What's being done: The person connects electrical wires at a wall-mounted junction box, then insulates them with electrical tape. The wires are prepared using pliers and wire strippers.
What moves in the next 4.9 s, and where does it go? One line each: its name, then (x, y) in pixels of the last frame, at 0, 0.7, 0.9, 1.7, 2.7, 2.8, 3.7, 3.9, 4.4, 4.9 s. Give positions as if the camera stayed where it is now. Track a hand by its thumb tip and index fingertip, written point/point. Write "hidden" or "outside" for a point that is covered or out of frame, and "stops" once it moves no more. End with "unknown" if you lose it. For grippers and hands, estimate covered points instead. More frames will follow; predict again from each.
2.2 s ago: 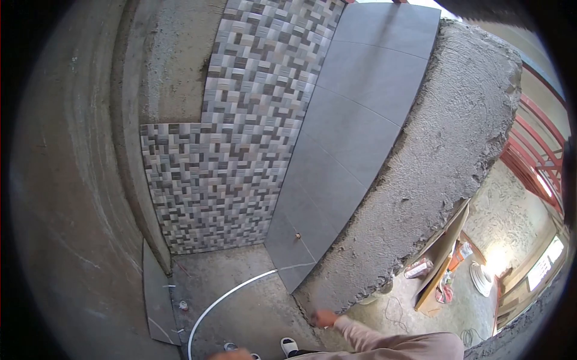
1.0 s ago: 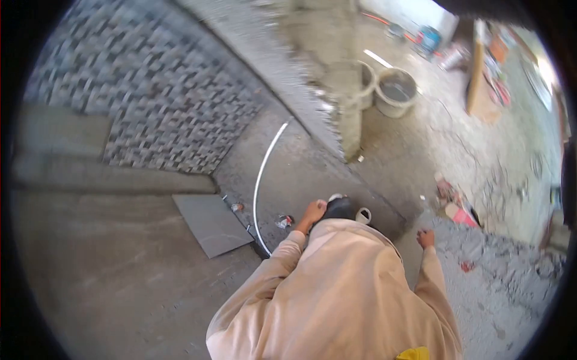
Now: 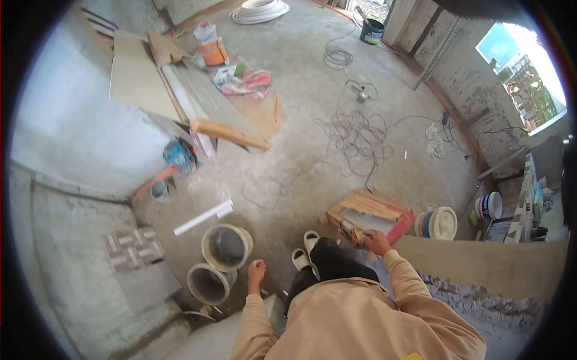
left hand: (263, 263)/(263, 261) (274, 139)/(271, 142) (275, 98)/(273, 101) (251, 34)/(252, 37) (212, 9)/(211, 11) (214, 10)/(214, 11) (167, 13)/(167, 14) (164, 15)/(164, 16) (143, 26)/(143, 28) (148, 6)/(149, 5)
right hand: (363, 237)/(363, 236) (344, 91)/(344, 94) (332, 63)/(332, 66) (304, 23)/(307, 24) outside outside (202, 5)/(204, 5) (181, 6)/(182, 6) (168, 8)/(169, 9) (162, 9)/(163, 10)

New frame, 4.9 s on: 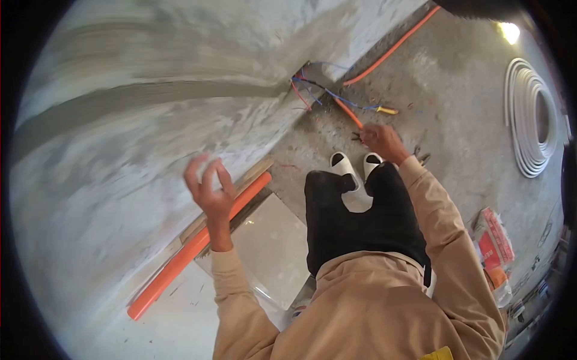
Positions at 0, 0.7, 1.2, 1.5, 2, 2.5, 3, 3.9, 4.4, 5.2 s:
long blue wire with taped splice: (347, 101) (325, 90) (329, 91) (329, 97) (326, 100) (317, 86) (313, 71) (315, 70) (310, 67) (333, 68)
blue wire with black tape band: (332, 64) (332, 64) (332, 64) (332, 64) (332, 64) (332, 64) (349, 64) (352, 90) stops
red wire: (301, 97) (301, 97) (301, 97) (301, 97) (301, 97) (301, 97) (304, 101) (310, 110) stops
left hand: (217, 166)/(215, 162) (202, 109)/(192, 112) (197, 106)/(185, 109) (203, 107)/(195, 108) (225, 110)/(219, 107) (228, 125)/(226, 125) (308, 110)/(308, 106) (307, 92)/(299, 72) (299, 87)/(294, 71) (304, 91)/(297, 71)
right hand: (364, 134)/(365, 130) (326, 97)/(327, 85) (327, 88)/(325, 84) (329, 101)/(331, 100) (330, 103)/(330, 104) (317, 88)/(320, 89) (310, 70)/(311, 67) (318, 72)/(318, 67) (311, 67)/(310, 64) (304, 70)/(304, 68)

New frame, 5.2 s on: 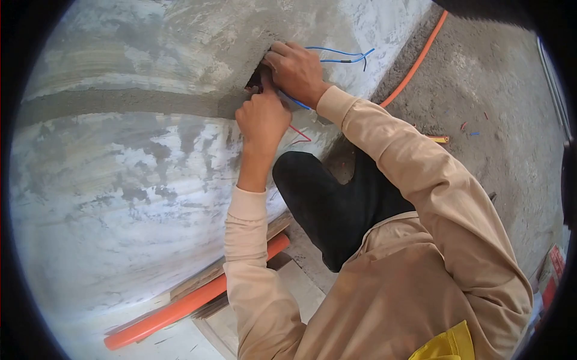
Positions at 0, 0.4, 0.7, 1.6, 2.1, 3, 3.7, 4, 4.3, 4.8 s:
long blue wire with taped splice: (316, 49) (287, 56) (311, 48) (279, 60) (291, 51) (300, 57) (296, 97) (282, 84) (268, 80) (299, 75)
red wire: (300, 133) (300, 133) (300, 133) (300, 133) (300, 133) (300, 133) (300, 133) (293, 131) (281, 120) (296, 135)
left hand: (280, 102)/(260, 70) (273, 104)/(256, 72) (272, 103)/(256, 70) (268, 98)/(258, 83) (274, 101)/(255, 71) (275, 106)/(261, 78) (281, 95)/(277, 88) (284, 110)/(281, 108) (271, 120)/(268, 115) (277, 81)/(275, 75)
right hand: (269, 64)/(269, 62) (291, 64)/(291, 58) (275, 73)/(279, 64) (282, 66)/(276, 58) (305, 45)/(295, 35) (317, 71)/(313, 57) (285, 87)/(285, 86) (275, 78)/(276, 77) (258, 81)/(266, 78) (302, 81)/(306, 81)

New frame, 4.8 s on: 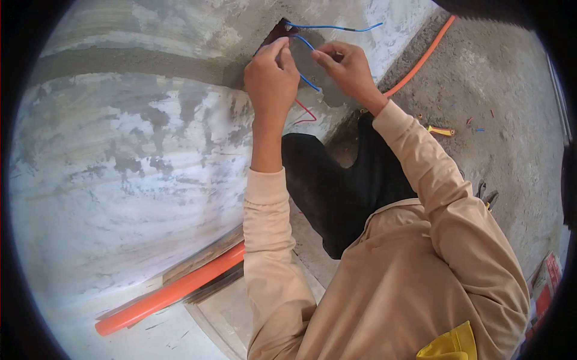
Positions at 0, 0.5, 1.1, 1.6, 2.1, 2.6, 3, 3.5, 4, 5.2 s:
long blue wire with taped splice: (310, 47) (293, 40) (294, 29) (276, 47) (275, 38) (274, 45) (275, 45) (282, 41) (326, 59) (311, 65)
short blue wire: (308, 83) (285, 69) (299, 83) (299, 83) (299, 83) (299, 83) (299, 83) (299, 83) (299, 83) (294, 77)
red wire: (305, 109) (305, 109) (305, 109) (305, 109) (305, 109) (305, 109) (305, 109) (305, 109) (305, 109) (283, 87)
left hand: (288, 51)/(286, 45) (292, 77)/(289, 71) (290, 57)/(282, 50) (274, 55)/(279, 53) (283, 65)/(266, 52) (277, 71)/(269, 61) (280, 74)/(275, 53) (280, 76)/(274, 57) (282, 88)/(279, 70) (322, 86)/(321, 83)
right hand: (313, 54)/(317, 55) (300, 52)/(301, 49) (305, 25)/(294, 24) (289, 31)/(285, 27) (283, 30)/(285, 28) (285, 37)/(290, 35) (288, 45)/(292, 43) (294, 40)/(298, 38) (338, 70)/(340, 68) (316, 85)/(313, 78)

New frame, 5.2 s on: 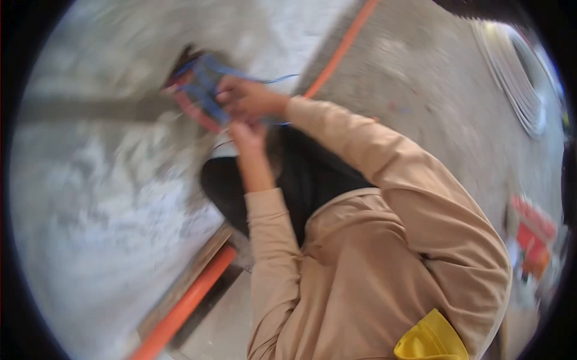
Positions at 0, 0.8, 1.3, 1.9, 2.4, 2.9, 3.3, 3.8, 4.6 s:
red wire: (197, 112) (204, 123) stops
yellow-handled stripping knife: (363, 121) (363, 121) (348, 124) (232, 117) (216, 114) (214, 115) (217, 109) stops
left hand: (235, 104)/(233, 101) (235, 105)/(232, 103) (233, 102)/(233, 104) (230, 102)/(234, 104) (230, 108)/(237, 109) (239, 98)/(239, 110) (242, 94)/(240, 109) (241, 92)/(242, 110) (237, 93)/(243, 108)
right hand: (227, 104)/(224, 98) (389, 148)/(389, 138) (361, 121)/(358, 113) (257, 108)/(252, 101) (241, 98)/(239, 92) (239, 97)/(234, 91) (241, 91)/(230, 83) (237, 91)/(228, 81) (238, 90)/(233, 76)

